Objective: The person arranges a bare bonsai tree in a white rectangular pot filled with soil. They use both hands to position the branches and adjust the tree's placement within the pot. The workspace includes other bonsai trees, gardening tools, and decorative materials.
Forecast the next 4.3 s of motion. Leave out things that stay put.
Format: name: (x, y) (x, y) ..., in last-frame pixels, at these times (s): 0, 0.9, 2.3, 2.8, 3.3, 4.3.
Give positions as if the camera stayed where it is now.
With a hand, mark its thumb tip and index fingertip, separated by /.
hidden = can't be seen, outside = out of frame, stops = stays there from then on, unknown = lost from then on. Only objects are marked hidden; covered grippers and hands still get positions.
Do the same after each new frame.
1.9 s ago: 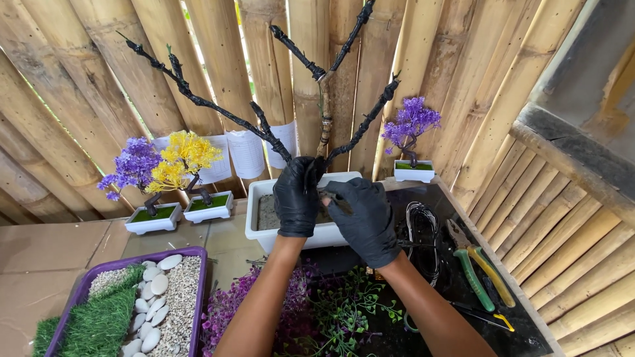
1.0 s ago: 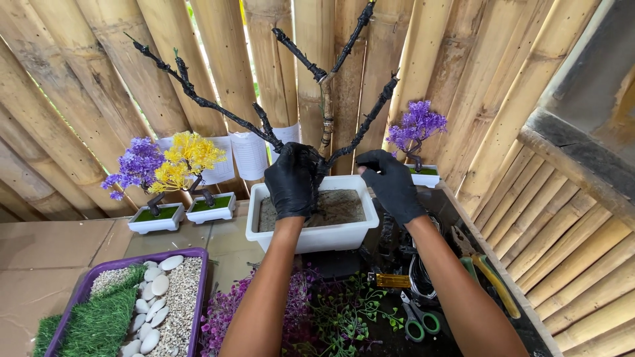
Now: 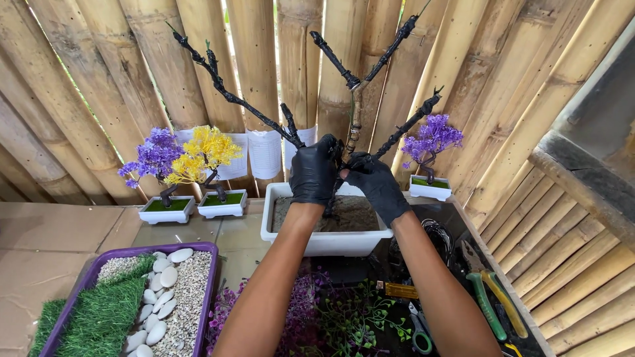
left hand: (336, 162)/(339, 145) (335, 155)/(336, 145) (327, 173)/(322, 163) (324, 171)/(323, 166) (332, 167)/(327, 160) (338, 156)/(337, 147)
right hand: (335, 170)/(342, 168) (340, 172)/(341, 160) (364, 158)/(357, 151) (359, 169)/(353, 156) (339, 168)/(337, 155) (330, 165)/(332, 158)

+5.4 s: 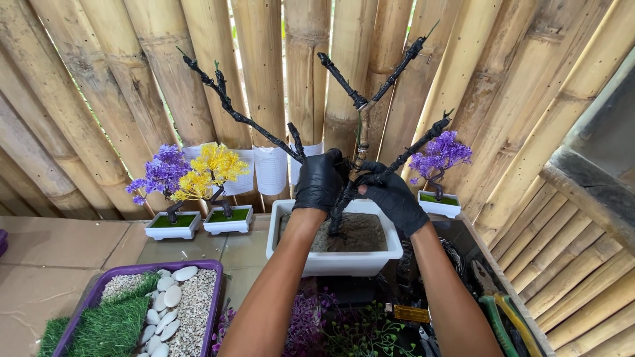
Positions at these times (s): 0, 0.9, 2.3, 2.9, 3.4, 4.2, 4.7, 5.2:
left hand: (337, 171)/(344, 159) (340, 168)/(339, 166) (357, 186)/(351, 185) (352, 183)/(350, 180) (360, 184)/(353, 169) (366, 176)/(366, 170) (357, 191)/(363, 181) (355, 202)/(362, 192)
right hand: (355, 184)/(356, 165) (380, 161)/(367, 164) (367, 176)/(361, 162) (372, 169)/(373, 167) (385, 163)/(384, 161) (401, 161)/(397, 166) (402, 188)/(406, 179) (360, 195)/(361, 180)

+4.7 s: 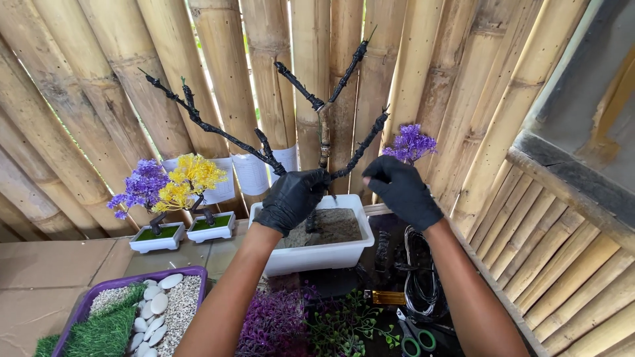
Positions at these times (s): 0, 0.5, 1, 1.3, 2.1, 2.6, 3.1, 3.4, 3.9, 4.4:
black wrapping strip: hidden hidden (317, 188) (315, 185) (309, 179) (305, 172) (306, 167) (312, 168) (313, 172) (317, 160)
left hand: (322, 186)/(327, 177) (319, 196)/(325, 186) (311, 206)/(312, 171) (331, 203)/(317, 179) (298, 185)/(299, 181) (291, 173)/(289, 173) (298, 160)/(295, 156) (305, 161)/(307, 153) (311, 166)/(304, 160) (308, 159)/(305, 158)
right hand: (362, 179)/(365, 171) (322, 189)/(321, 175) (326, 184)/(322, 176) (324, 190)/(320, 176) (310, 187)/(326, 182) (311, 181)/(318, 182) (312, 182)/(315, 181) (310, 185)/(317, 179) (323, 185)/(322, 172) (331, 153)/(324, 152)

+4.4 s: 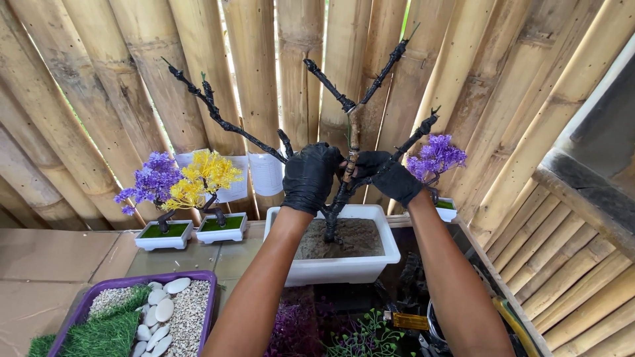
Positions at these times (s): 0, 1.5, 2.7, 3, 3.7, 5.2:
black wrapping strip: (344, 169) (346, 164) (343, 166) (344, 166) (350, 182) (347, 184)
left hand: (334, 166)/(332, 165) (339, 159)/(333, 155) (352, 193)/(346, 166) (347, 192)/(346, 174) (353, 179)/(350, 169) (353, 181)/(350, 169)
right hand: (361, 163)/(353, 160) (369, 149)/(356, 155) (351, 166)/(342, 161) (361, 154)/(353, 150) (352, 177)/(354, 174) (351, 195)/(365, 173)

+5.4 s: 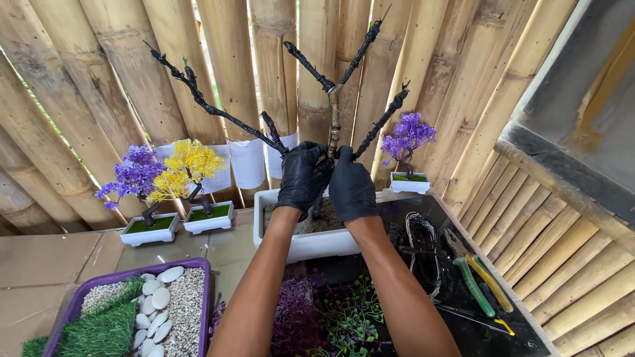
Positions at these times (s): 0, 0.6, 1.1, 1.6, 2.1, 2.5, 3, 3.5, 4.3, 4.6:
left hand: (334, 160)/(332, 148) (333, 161)/(333, 149) (334, 159)/(322, 142) (337, 173)/(328, 157) (337, 171)/(331, 162) (336, 165)/(337, 164) (339, 164)/(339, 163) stops
right hand: (336, 171)/(350, 142) (332, 155)/(351, 162) (340, 164)/(352, 161) (337, 164)/(341, 166) (342, 160)/(344, 165) (339, 176)/(351, 166) (336, 154)/(343, 145) (327, 153)/(334, 148) (336, 154)/(332, 149) (333, 155)/(330, 149)

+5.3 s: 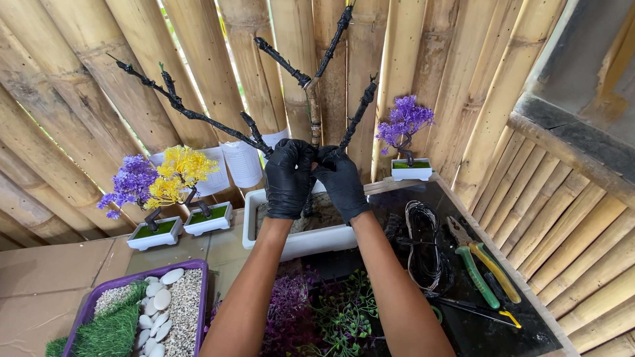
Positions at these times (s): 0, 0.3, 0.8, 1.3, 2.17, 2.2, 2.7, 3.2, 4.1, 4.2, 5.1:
black wrapping strip: hidden hidden (312, 159) (313, 154) (319, 145) (321, 145) (313, 148) stops
left hand: (314, 153)/(312, 154) (311, 149)/(311, 152) (313, 150)/(313, 149) (309, 150)/(309, 152) (311, 147)/(310, 147) (311, 146)/(310, 147) (307, 149)/(305, 154) (304, 149)/(305, 156) (314, 149)/(307, 137) (315, 148)/(308, 136) (319, 145)/(315, 149)
right hand: (312, 157)/(312, 148) (310, 158)/(309, 149) (318, 153)/(317, 153) (325, 153)/(323, 148) (317, 145)/(320, 146) (318, 144)/(321, 145) (309, 139)/(318, 143) (308, 140)/(317, 144) (306, 141)/(319, 135) (309, 140)/(317, 137) (311, 142)/(319, 135)

